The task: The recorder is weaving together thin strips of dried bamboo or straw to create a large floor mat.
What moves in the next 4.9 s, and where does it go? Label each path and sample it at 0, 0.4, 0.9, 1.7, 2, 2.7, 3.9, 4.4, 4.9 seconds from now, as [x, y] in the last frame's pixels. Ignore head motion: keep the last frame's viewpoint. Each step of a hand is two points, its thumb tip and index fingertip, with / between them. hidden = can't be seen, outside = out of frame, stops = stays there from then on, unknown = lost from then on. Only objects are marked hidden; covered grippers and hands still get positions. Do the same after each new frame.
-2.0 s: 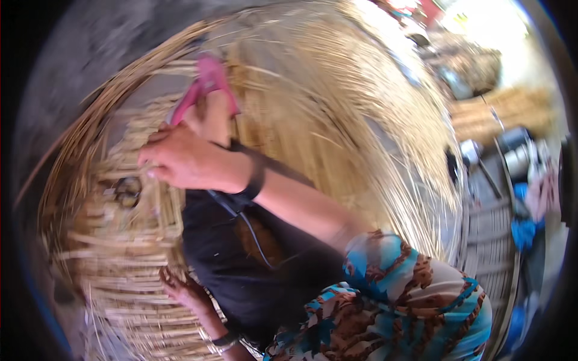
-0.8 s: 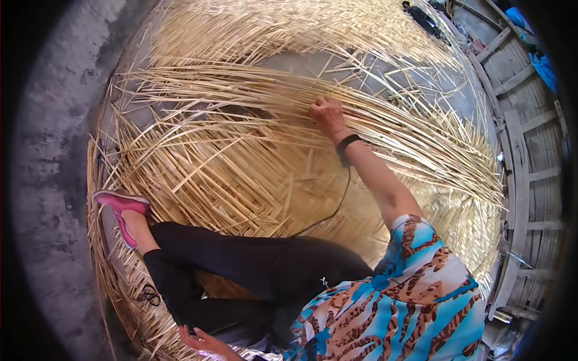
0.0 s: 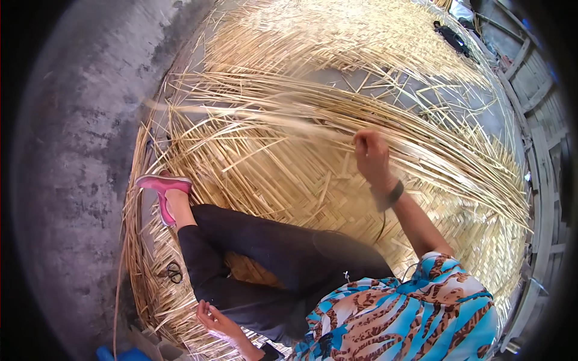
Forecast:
long thin straw strip: [271, 120] [252, 299] [269, 247] [167, 274] [158, 288] [231, 255] stops
pair of long straw strips: hidden hidden hidden hidden hidden hidden [82, 284] [219, 304] [306, 254]
left hand: [209, 307]/[201, 303] [216, 307]/[210, 288] [245, 281]/[238, 266] [249, 275]/[259, 272] [245, 286]/[254, 284] [242, 276]/[237, 262] outside [192, 315]/[196, 306] [165, 291]/[166, 280]
right hand: [360, 139]/[359, 137] [298, 266]/[301, 262] [361, 189]/[359, 175] [332, 108]/[329, 102] [328, 102]/[324, 96] [394, 120]/[401, 127] [259, 349]/[251, 341] [293, 284]/[261, 265] [424, 224]/[425, 203]

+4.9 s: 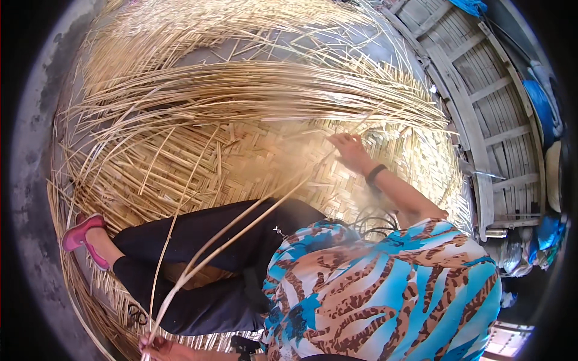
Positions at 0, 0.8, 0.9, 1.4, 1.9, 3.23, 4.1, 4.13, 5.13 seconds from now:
pair of long straw strips: [230, 236] outside outside outside [249, 327] [179, 328] outside outside [171, 344]
right hand: [335, 159]/[326, 140] [113, 309]/[106, 313] [149, 303]/[140, 306] [89, 287]/[83, 300] [211, 335]/[212, 333] [169, 331]/[176, 327] outside/[154, 359] [154, 360]/[151, 357] [141, 340]/[148, 333]

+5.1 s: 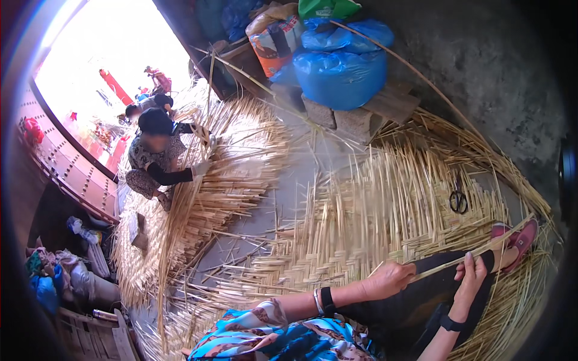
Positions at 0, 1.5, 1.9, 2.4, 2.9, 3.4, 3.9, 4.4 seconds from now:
pair of long straw strips: [447, 264] [441, 270] [440, 269] [448, 262] [446, 260] [432, 217] [354, 185] [347, 182]
left hand: [410, 277]/[408, 276] [411, 276]/[405, 274] [415, 280]/[414, 273] [404, 273]/[402, 272] [387, 262]/[381, 261] [370, 236]/[368, 238] [344, 207]/[342, 213] [343, 205]/[343, 212]
right hand: [470, 252]/[465, 261] [454, 265]/[453, 270] [447, 263]/[444, 268] [441, 266]/[439, 264] [477, 255]/[472, 255] [462, 205]/[463, 201] [394, 219]/[403, 214] [388, 217]/[396, 211]

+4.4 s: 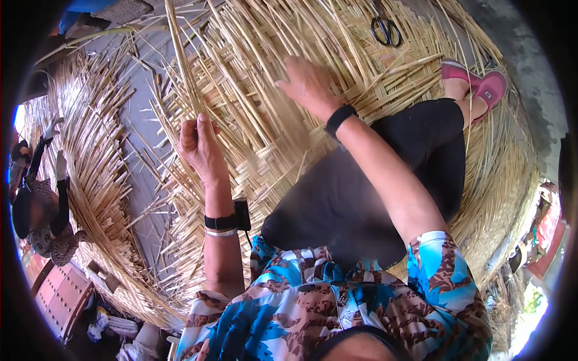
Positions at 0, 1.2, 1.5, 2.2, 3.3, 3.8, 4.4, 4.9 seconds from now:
pair of long straw strips: [187, 77] [210, 50] [238, 49] [386, 76] [373, 77] [372, 71] [327, 35] [309, 35]
left hand: [201, 115]/[208, 122] [233, 115]/[236, 121] [266, 112]/[267, 113] [261, 144]/[255, 144] [250, 144]/[238, 143] [333, 91]/[324, 86] [319, 85]/[311, 97] [314, 92]/[313, 106]
right hand: [282, 80]/[291, 66] [291, 86]/[273, 102] [302, 68]/[294, 77] [410, 51]/[404, 40] [382, 55]/[375, 45] [388, 50]/[379, 42] [340, 62]/[346, 56] [331, 58]/[337, 54]

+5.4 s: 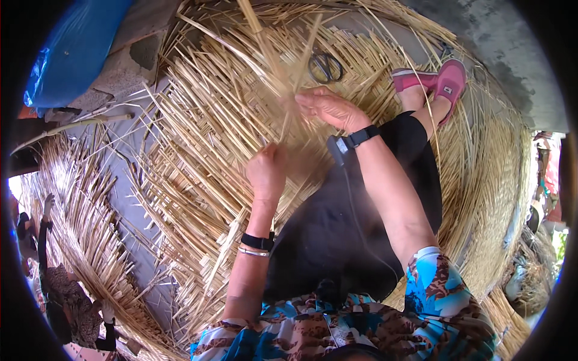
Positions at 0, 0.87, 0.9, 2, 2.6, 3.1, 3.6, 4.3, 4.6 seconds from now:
pair of long straw strips: [275, 81] [264, 100] [265, 101] [230, 226] [230, 226] [230, 226] [230, 226] hidden hidden
black metal scissors: [323, 63] [323, 63] [323, 63] [323, 63] [318, 60] [321, 64] [293, 210] [231, 335] [240, 344]
short straw pieces: hidden hidden hidden hidden hidden hidden hidden [172, 282] [193, 299]
left hand: [280, 150]/[277, 153] [274, 151]/[272, 150] [274, 150]/[272, 150] [290, 170]/[288, 153] [292, 170]/[289, 153] [281, 173]/[275, 156] [199, 287]/[191, 284] [178, 316]/[178, 315] [198, 329]/[206, 331]
right hand: [296, 97]/[287, 101] [322, 80]/[323, 86] [321, 81]/[323, 86] [371, 81]/[384, 72] [321, 71]/[335, 66] [329, 56]/[315, 56] [280, 225]/[270, 201] [250, 328]/[247, 314] [236, 343]/[248, 321]

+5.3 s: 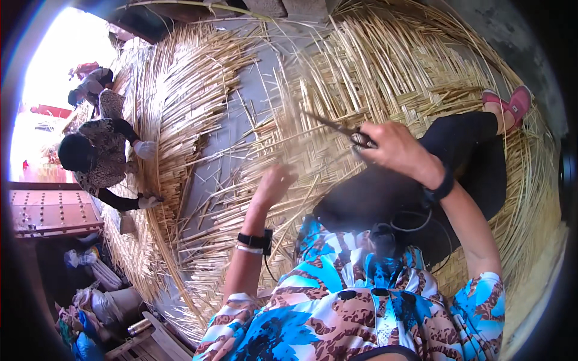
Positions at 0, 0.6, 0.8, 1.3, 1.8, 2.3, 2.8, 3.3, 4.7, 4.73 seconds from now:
black metal scissors: [350, 134] [323, 167] [316, 144] [299, 147] [337, 171] stops
short straw pieces: [289, 122] [286, 113] [266, 106] [251, 94] [349, 87] [369, 116] [335, 101] [360, 107] [340, 92] [340, 91]
left hand: [293, 176]/[292, 171] [274, 123]/[274, 127] [273, 126]/[272, 129] [268, 123]/[266, 123] [334, 139]/[335, 144] [345, 160]/[344, 163] [320, 144]/[322, 147] [312, 129]/[305, 132] [321, 126]/[324, 126] [320, 126]/[323, 125]
right hand: [364, 152]/[370, 143] [342, 173]/[341, 155] [319, 151]/[331, 136] [305, 156]/[316, 143] [343, 130]/[345, 119] [371, 101]/[368, 103] [323, 139]/[331, 143] [338, 136]/[338, 138] [330, 120]/[336, 126] [330, 120]/[336, 126]

